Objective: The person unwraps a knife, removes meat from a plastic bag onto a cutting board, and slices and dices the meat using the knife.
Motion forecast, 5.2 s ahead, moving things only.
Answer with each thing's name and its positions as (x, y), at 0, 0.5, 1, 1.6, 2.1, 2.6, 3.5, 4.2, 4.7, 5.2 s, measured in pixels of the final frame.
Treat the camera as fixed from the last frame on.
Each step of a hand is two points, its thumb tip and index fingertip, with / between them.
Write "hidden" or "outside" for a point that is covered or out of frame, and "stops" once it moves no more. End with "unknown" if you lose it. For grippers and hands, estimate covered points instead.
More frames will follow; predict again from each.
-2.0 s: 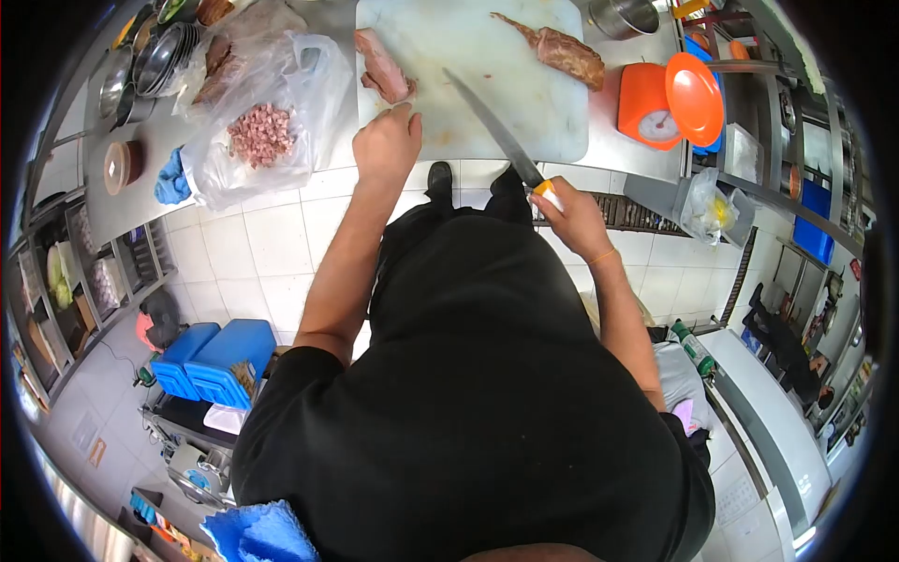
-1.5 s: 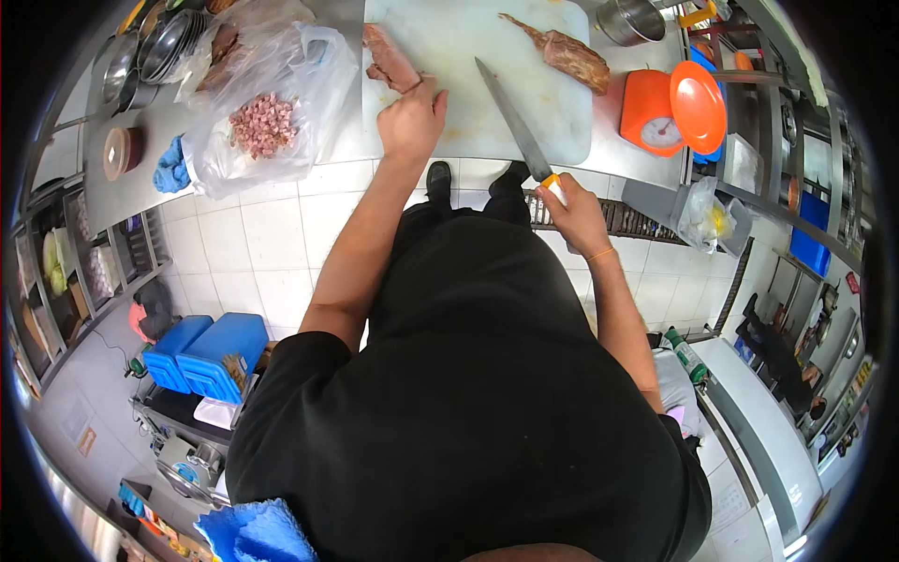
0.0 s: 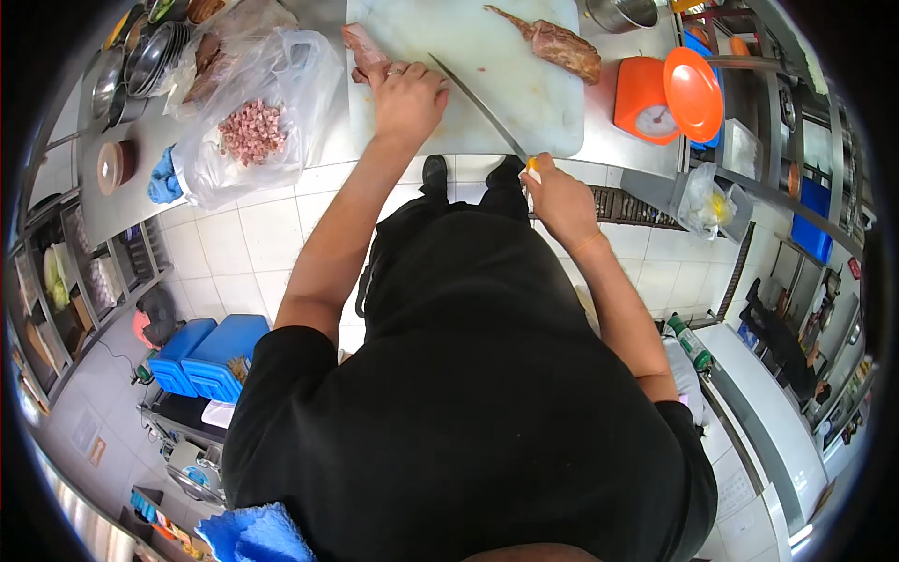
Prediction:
long knife with yellow and white handle: (494, 122) (489, 128) (531, 134) (491, 142) (357, 136) (503, 119) (518, 117) (521, 120) (494, 103) (491, 95)
oblong chunk of cured meat: (367, 52) (367, 52) (367, 52) (367, 52) (367, 52) (366, 61) (368, 41) (456, 80) (463, 81) (465, 78)
left hand: (441, 89)/(437, 82) (435, 84)/(435, 82) (455, 80)/(452, 65) (443, 85)/(441, 73) (230, 137)/(218, 133) (364, 72)/(347, 61) (373, 67)/(361, 40) (431, 61)/(413, 58) (445, 59)/(437, 46) (444, 59)/(439, 43)
right hand: (523, 175)/(542, 166) (516, 177)/(532, 165) (535, 185)/(546, 196) (509, 190)/(521, 195) (412, 168)/(423, 146) (525, 176)/(546, 173) (537, 175)/(553, 171) (542, 176)/(559, 171) (527, 160)/(543, 152) (525, 155)/(539, 148)

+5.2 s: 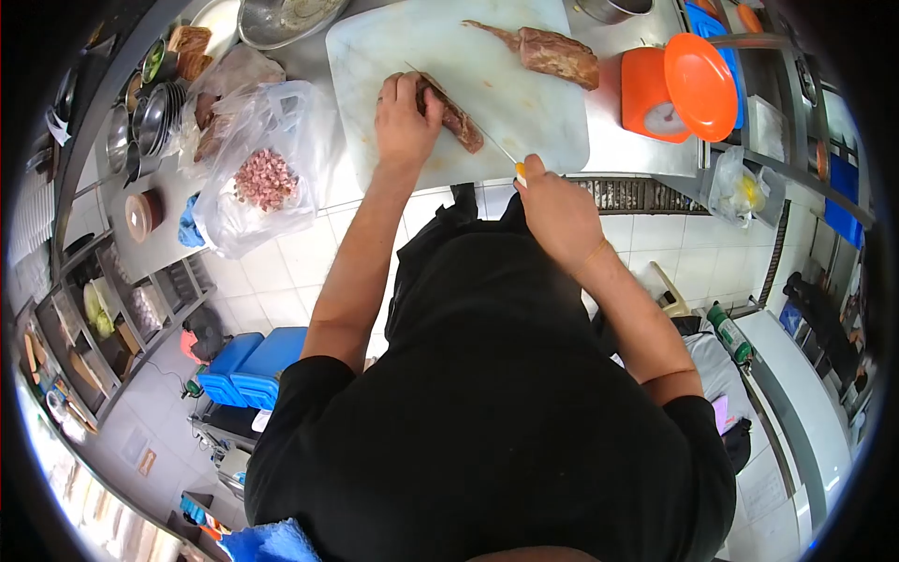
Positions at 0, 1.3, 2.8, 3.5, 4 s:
long knife with yellow and white handle: (478, 126) (496, 116) (489, 142) (472, 127) (489, 147)
right hand: (520, 185)/(535, 175) (530, 172)/(546, 164) (528, 198)/(543, 187) (509, 181)/(524, 171) (523, 203)/(539, 193)

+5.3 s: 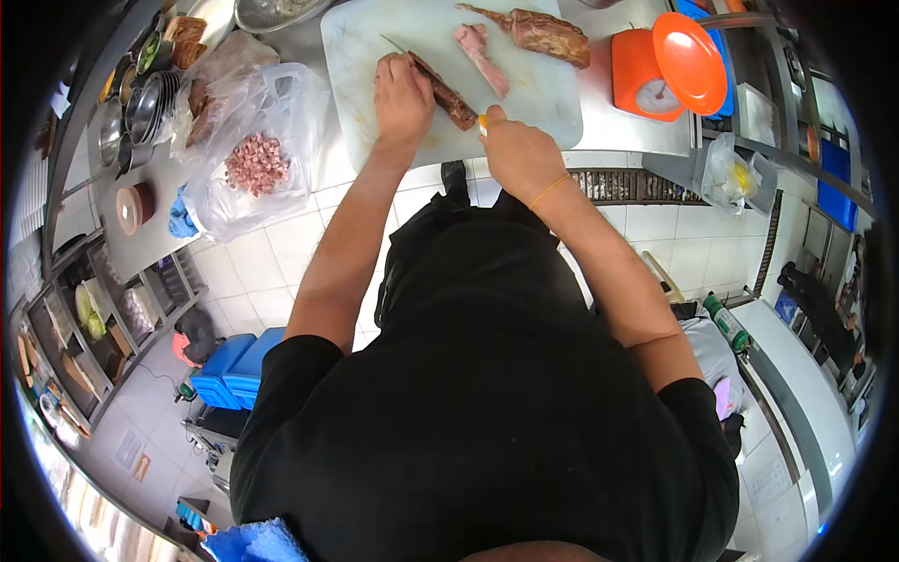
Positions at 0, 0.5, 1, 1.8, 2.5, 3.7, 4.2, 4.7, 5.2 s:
long knife with yellow and white handle: (442, 87) (474, 118) (441, 85) (477, 107) (492, 121) (545, 135) (525, 153) (532, 142) (496, 108)
oblong chunk of cured meat: (442, 93) (442, 92) (441, 89) (442, 107) (445, 112) (356, 72) stops
pink slice of meat: hidden hidden hidden (457, 75) (457, 75) (484, 80) (466, 93) (465, 100) (471, 100)
left hand: (416, 71)/(411, 59) (416, 72)/(412, 61) (421, 73)/(415, 61) (437, 114)/(444, 92) (426, 106)/(438, 95) (455, 72)/(464, 38) (425, 82)/(442, 60) (448, 103)/(461, 76) (464, 105)/(470, 92)
right hand: (494, 136)/(498, 132) (515, 173)/(528, 165) (480, 139)/(493, 131) (512, 162)/(530, 150) (523, 175)/(539, 163) (570, 202)/(586, 198) (560, 210)/(574, 201) (563, 208)/(579, 202) (533, 165)/(552, 156)

